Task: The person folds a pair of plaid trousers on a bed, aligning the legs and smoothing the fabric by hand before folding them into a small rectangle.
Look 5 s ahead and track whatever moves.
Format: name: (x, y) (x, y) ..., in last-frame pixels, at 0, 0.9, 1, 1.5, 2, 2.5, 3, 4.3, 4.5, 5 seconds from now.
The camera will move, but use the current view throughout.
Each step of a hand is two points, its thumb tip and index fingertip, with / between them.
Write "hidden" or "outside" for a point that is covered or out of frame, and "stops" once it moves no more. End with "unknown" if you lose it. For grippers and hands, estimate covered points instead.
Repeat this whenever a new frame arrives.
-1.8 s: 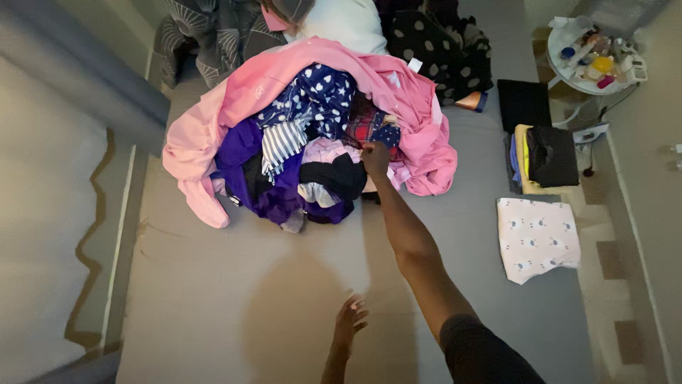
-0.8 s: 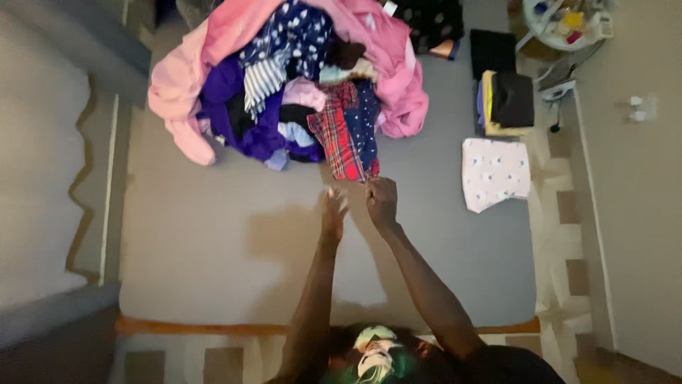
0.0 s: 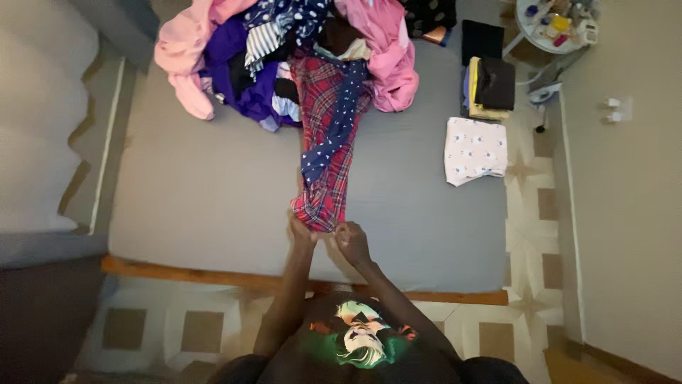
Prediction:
red plaid trousers: (326, 149) (309, 180) (318, 171) (312, 161) (311, 194) (331, 167) (310, 198) (291, 213) (290, 215) (264, 222)
navy dotted garment: (339, 119) (335, 144) stops
left hand: (291, 201)/(304, 190) (238, 238)/(256, 224) (234, 230)/(252, 220) (312, 177)/(304, 159) (280, 191)/(287, 184) (323, 218)/(307, 190) (304, 205)/(305, 192) (262, 188)/(267, 192) (259, 189)/(263, 193) (154, 241)/(157, 234)
right hand: (336, 230)/(340, 229) (354, 172)/(348, 164) (338, 185)/(334, 184) (321, 214)/(315, 217) (343, 178)/(341, 168) (323, 178)/(332, 167) (321, 202)/(329, 192) (399, 177)/(383, 152) (324, 212)/(325, 197) (320, 210)/(311, 212)

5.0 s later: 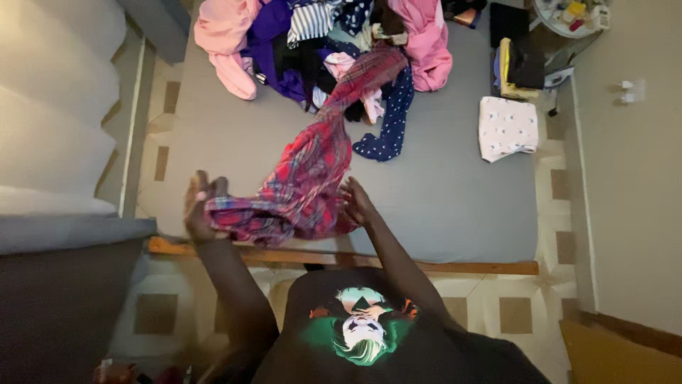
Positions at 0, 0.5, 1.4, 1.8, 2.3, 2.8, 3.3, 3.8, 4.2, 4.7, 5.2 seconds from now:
red plaid trousers: (309, 181) (250, 240) (330, 199) (324, 218) (325, 222) (325, 221) (321, 219) (326, 208) (325, 207) (325, 201) (328, 201)
navy dotted garment: (394, 117) (394, 117) (394, 117) (394, 117) (399, 48) (398, 76) stops
light pink garment: (343, 67) (343, 67) (343, 67) (343, 67) (343, 67) (346, 2) (328, 21) (363, 72) stops
left hand: (208, 194)/(210, 188) (173, 163)/(173, 154) (325, 214)/(319, 198) (340, 218)/(328, 200) (329, 203)/(325, 192) (325, 205)/(322, 197) (319, 196)/(319, 197) (328, 199)/(326, 185) (305, 202)/(310, 202) (310, 202)/(308, 194) (317, 180)/(317, 186)
right hand: (351, 177)/(339, 180) (280, 227)/(266, 229) (386, 243)/(391, 239) (382, 219)/(390, 214) (373, 150)/(384, 155) (346, 97)/(356, 100) (350, 91)/(352, 95) (335, 215)/(346, 212) (352, 230)/(356, 230) (383, 181)/(376, 178) (371, 175)/(366, 173)

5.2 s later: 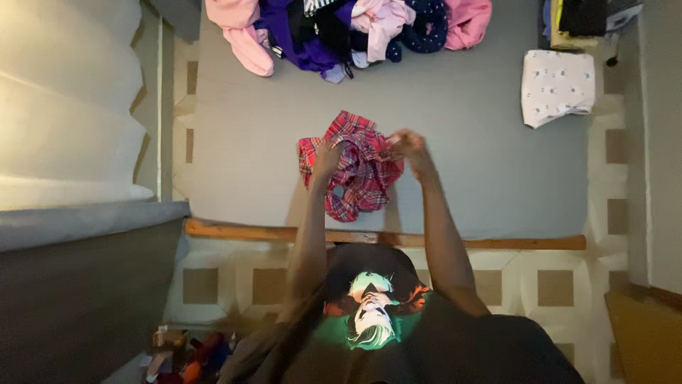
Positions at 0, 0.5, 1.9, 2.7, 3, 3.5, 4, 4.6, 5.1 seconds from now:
red plaid trousers: (354, 165) (358, 172) (359, 165) (356, 160) (360, 153) (366, 144) (363, 136) (368, 137) (363, 129)
left hand: (342, 144)/(342, 150) (355, 125)/(353, 120) (374, 138)/(369, 127) (374, 120)/(374, 120) (341, 113)/(347, 100) (293, 120)/(293, 111) (285, 106)/(281, 91) (289, 111)/(291, 111) (285, 119)/(281, 103)
right hand: (399, 138)/(393, 136) (389, 142)/(390, 146) (480, 101)/(464, 107) (370, 151)/(385, 127) (420, 127)/(422, 121) (475, 110)/(476, 102) (490, 82)/(493, 80) (494, 91)/(488, 94) (490, 87)/(500, 88)

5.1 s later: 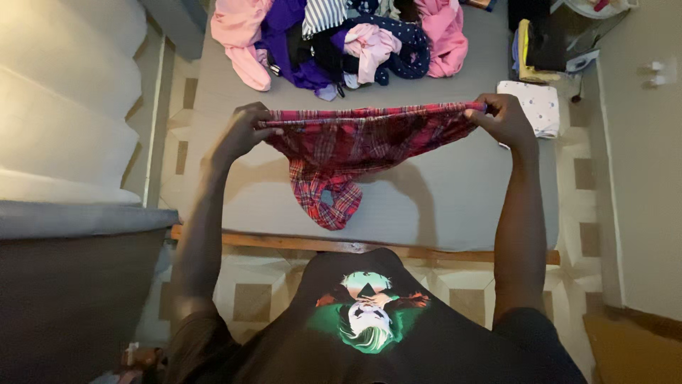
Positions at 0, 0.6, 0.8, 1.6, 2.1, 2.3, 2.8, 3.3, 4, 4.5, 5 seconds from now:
red plaid trousers: (352, 147) (348, 142) (348, 161) (203, 145) (102, 105) (213, 129) (301, 192) (339, 197) (341, 190) (349, 199) (347, 205)
left hand: (280, 134)/(277, 120) (264, 122)/(267, 116) (263, 151)/(264, 143) (39, 171)/(41, 166) outside (158, 201)/(153, 195) (338, 260)/(344, 255) (420, 273)/(423, 271) (394, 243)/(403, 249) (324, 242)/(324, 242) (314, 253)/(302, 260)
right hand: (465, 116)/(474, 118) (490, 86)/(494, 82) (469, 110)/(468, 105) (285, 17)/(285, 15) (264, 9)/(262, 3) (310, 55)/(307, 47) (410, 152)/(407, 150) (460, 155)/(456, 155) (441, 208)/(449, 206) (426, 250)/(439, 257) (446, 244)/(457, 253)

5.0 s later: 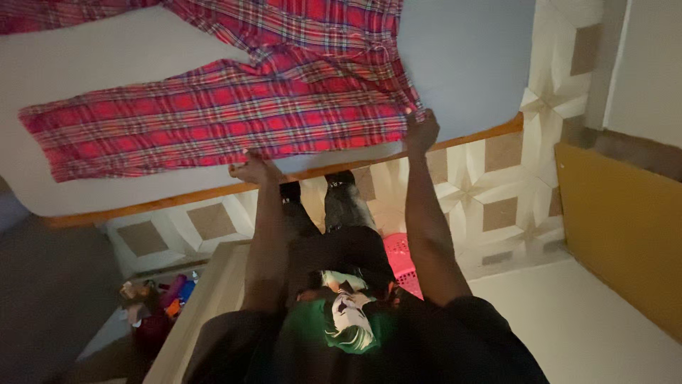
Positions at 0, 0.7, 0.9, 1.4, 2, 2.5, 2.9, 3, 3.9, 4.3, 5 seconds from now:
red plaid trousers: (266, 75) (256, 79) (258, 76) (253, 82) (249, 83) (257, 84) (260, 81) (258, 77) (274, 71) (291, 74) (305, 76)
left hand: (243, 152)/(234, 160) (137, 169)/(142, 160) (103, 159)/(104, 154) (85, 163)/(67, 152) (79, 165)/(67, 162) (93, 170)/(92, 166) (80, 126)/(81, 127) (72, 125)/(72, 125) (64, 95)/(64, 99) (83, 115)/(62, 123) (97, 138)/(66, 142)
right hand: (407, 106)/(422, 114) (388, 114)/(383, 127) (338, 118)/(336, 126) (296, 132)/(293, 136) (297, 136)/(294, 142) (293, 141)/(292, 143) (290, 144)/(293, 148) (290, 143)/(290, 148) (305, 146)/(302, 148) (307, 147)/(303, 149) (313, 148)/(320, 151)

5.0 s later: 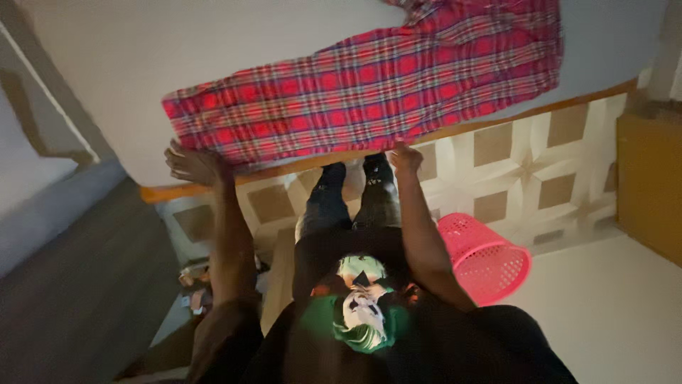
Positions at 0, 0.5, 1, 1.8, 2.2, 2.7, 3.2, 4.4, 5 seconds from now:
red plaid trousers: (405, 59) (383, 35) (383, 35) (383, 35) (383, 35) (383, 35) (361, 35) (341, 26) (313, 11)
left hand: (201, 137)/(176, 143) (377, 117)/(367, 88) (376, 75)/(352, 51) (402, 69)/(388, 40) (346, 50)/(340, 41) (154, 15)/(146, 9) outside outside outside
right hand: (402, 134)/(406, 137) (415, 93)/(439, 71) (514, 52)/(543, 40) (527, 3)/(545, 1) (370, 57)/(382, 31) (285, 97)/(294, 78) (283, 103)/(301, 84) stops

